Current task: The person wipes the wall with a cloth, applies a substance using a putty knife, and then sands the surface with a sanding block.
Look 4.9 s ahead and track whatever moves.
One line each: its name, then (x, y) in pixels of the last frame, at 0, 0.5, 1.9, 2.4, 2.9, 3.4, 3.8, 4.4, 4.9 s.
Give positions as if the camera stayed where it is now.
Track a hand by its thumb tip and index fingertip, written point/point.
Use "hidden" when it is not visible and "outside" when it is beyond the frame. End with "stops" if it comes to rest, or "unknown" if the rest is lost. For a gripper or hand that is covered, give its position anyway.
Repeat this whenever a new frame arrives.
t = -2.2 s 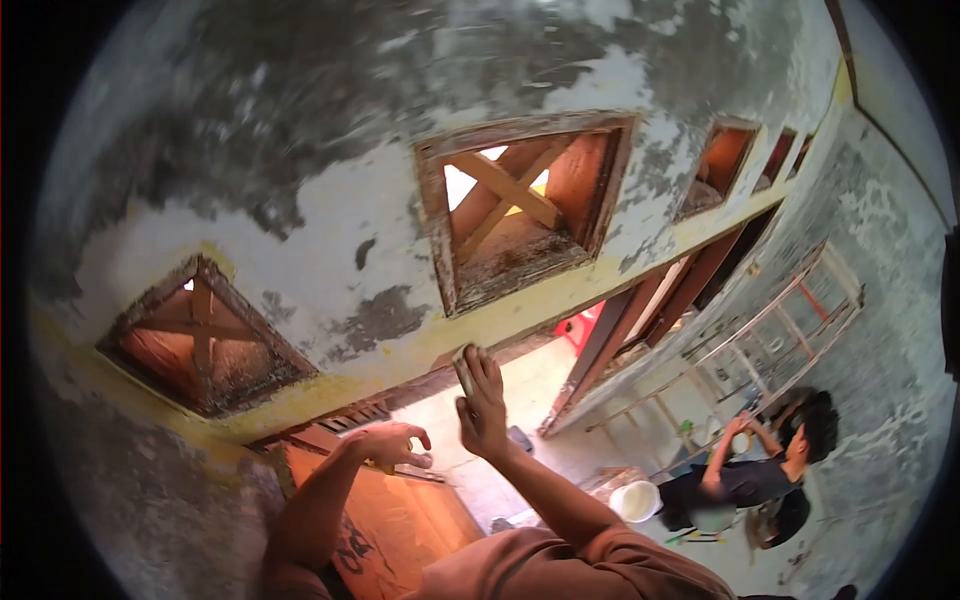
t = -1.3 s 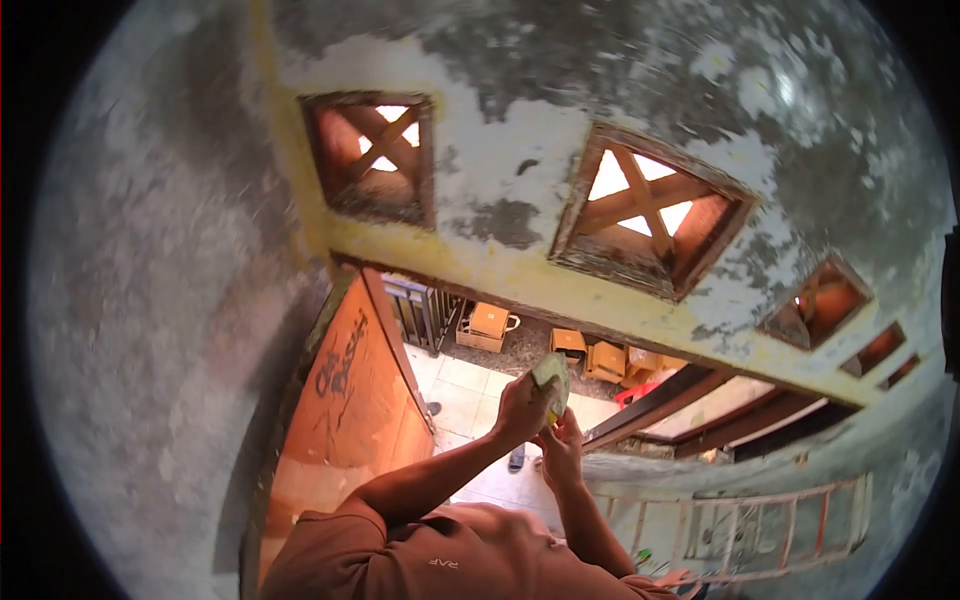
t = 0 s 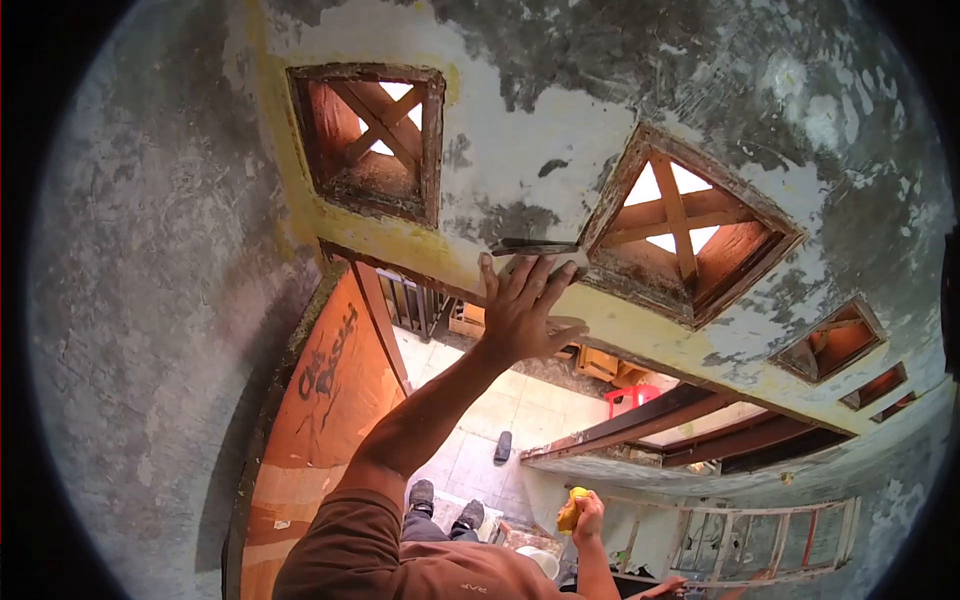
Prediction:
grey sanding block: (535, 253) (521, 254) (521, 184) (502, 169) (499, 170) (442, 187) (531, 208) (517, 258) (513, 291)
yellow cloth: (570, 511) hidden (595, 487) (662, 337) (686, 360) (662, 349) (507, 355) (563, 491) (585, 543)
left hand: (584, 330)/(564, 267) (593, 327)/(554, 258) (590, 281)/(556, 184) (551, 272)/(528, 175) (546, 274)/(526, 178) (502, 267)/(467, 186) (599, 296)/(566, 210) (587, 326)/(545, 257) (574, 349)/(541, 294)
right hand: (577, 500)/(576, 495) (528, 565)/(533, 568) (627, 475)/(616, 473) (638, 327)/(660, 321) (647, 356)/(673, 344) (631, 352)/(656, 340) (495, 376)/(489, 346) (582, 555)/(582, 556) (597, 530)/(591, 535)

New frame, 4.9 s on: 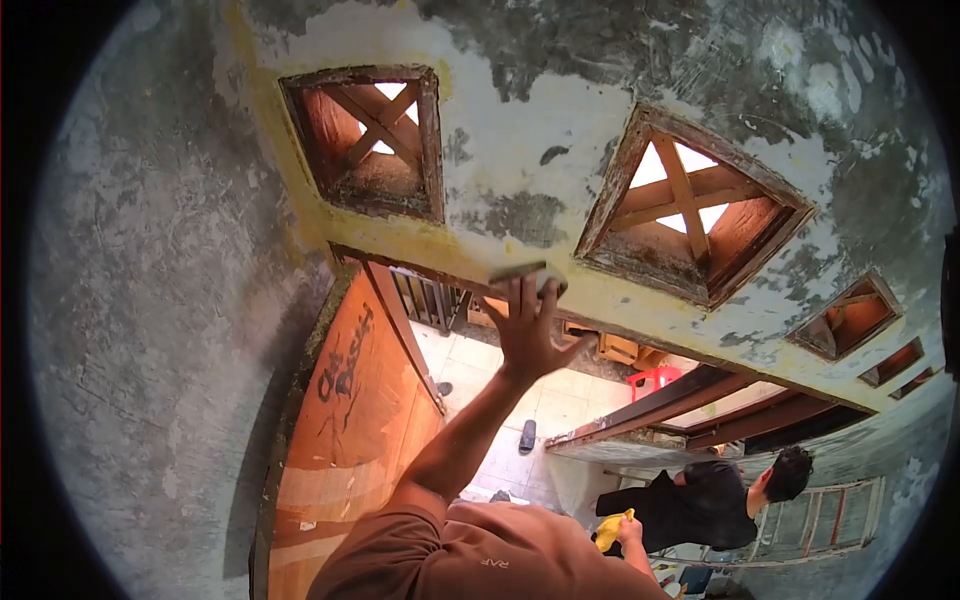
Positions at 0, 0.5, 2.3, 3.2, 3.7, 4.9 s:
grey sanding block: (525, 280) (539, 245) (574, 287) (583, 298) (532, 275) (542, 278)
yellow cloth: (610, 529) (600, 552) hidden (621, 545) (624, 552) (647, 511)
left hand: (590, 336)/(553, 282) (598, 320)/(570, 252) (679, 319)/(583, 273) (677, 329)/(582, 279) (666, 310)/(567, 266) (658, 329)/(583, 272)
right hand: (622, 516)/(616, 521) (607, 532)/(607, 539) unknown

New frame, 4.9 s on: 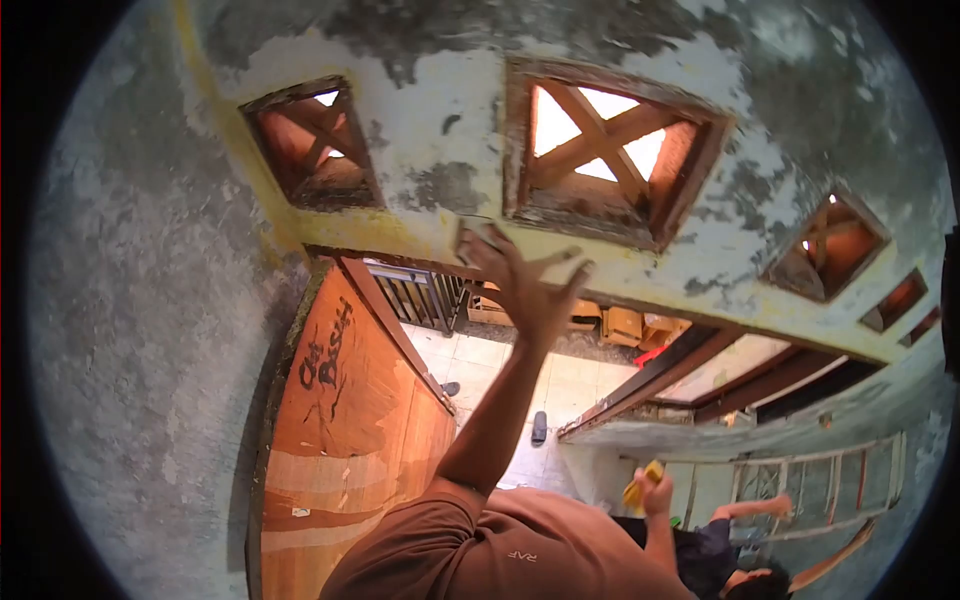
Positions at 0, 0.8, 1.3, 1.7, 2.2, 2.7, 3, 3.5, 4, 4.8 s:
grey sanding block: (477, 243) (514, 254) (469, 239) (472, 248) (470, 244) (433, 242) (424, 236) (426, 213) (440, 247) (430, 233)
yellow cloth: (642, 484) (725, 512) (649, 536) (636, 539) (633, 535) (631, 530) (601, 527) (584, 545) (579, 534) (576, 525)
left hand: (607, 282)/(514, 231) (618, 274)/(508, 235) (610, 275)/(508, 229) (603, 268)/(496, 239) (581, 271)/(480, 229) (528, 284)/(447, 232) (519, 286)/(443, 230) (515, 283)/(444, 215) (513, 300)/(453, 238) (515, 287)/(445, 224)
right hand: (639, 474)/(643, 479) (690, 545)/(703, 555) (638, 521)/(644, 510) (622, 552)/(625, 546) (629, 518)/(634, 510) (622, 536)/(628, 530) (596, 525)/(600, 520) (579, 543)/(584, 537) (570, 538)/(577, 533) (566, 528)/(573, 525)

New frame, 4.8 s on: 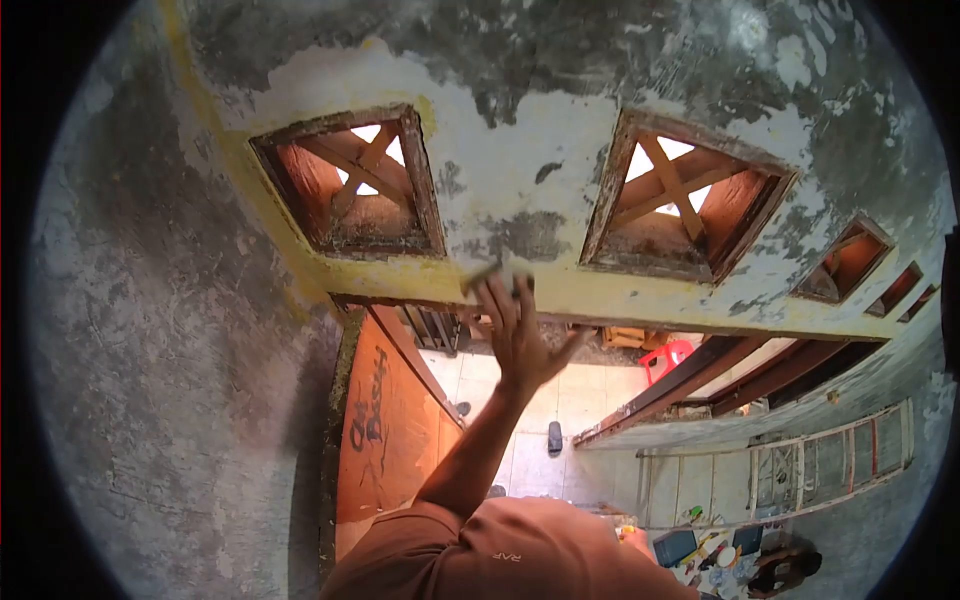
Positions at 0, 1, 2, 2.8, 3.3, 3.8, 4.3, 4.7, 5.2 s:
grey sanding block: (495, 280) (519, 296) (463, 255) (502, 280) (503, 278) (516, 287) (611, 305) (630, 294) (630, 293)
yellow cloth: (626, 531) hidden hidden hidden hidden hidden (665, 526) (655, 529) (644, 533)
left hand: (587, 328)/(514, 270) (595, 345)/(532, 287) (581, 310)/(494, 258) (605, 325)/(518, 273) (606, 316)/(518, 271) (625, 300)/(530, 274) (700, 329)/(616, 294) (714, 331)/(645, 288) (686, 340)/(658, 290)

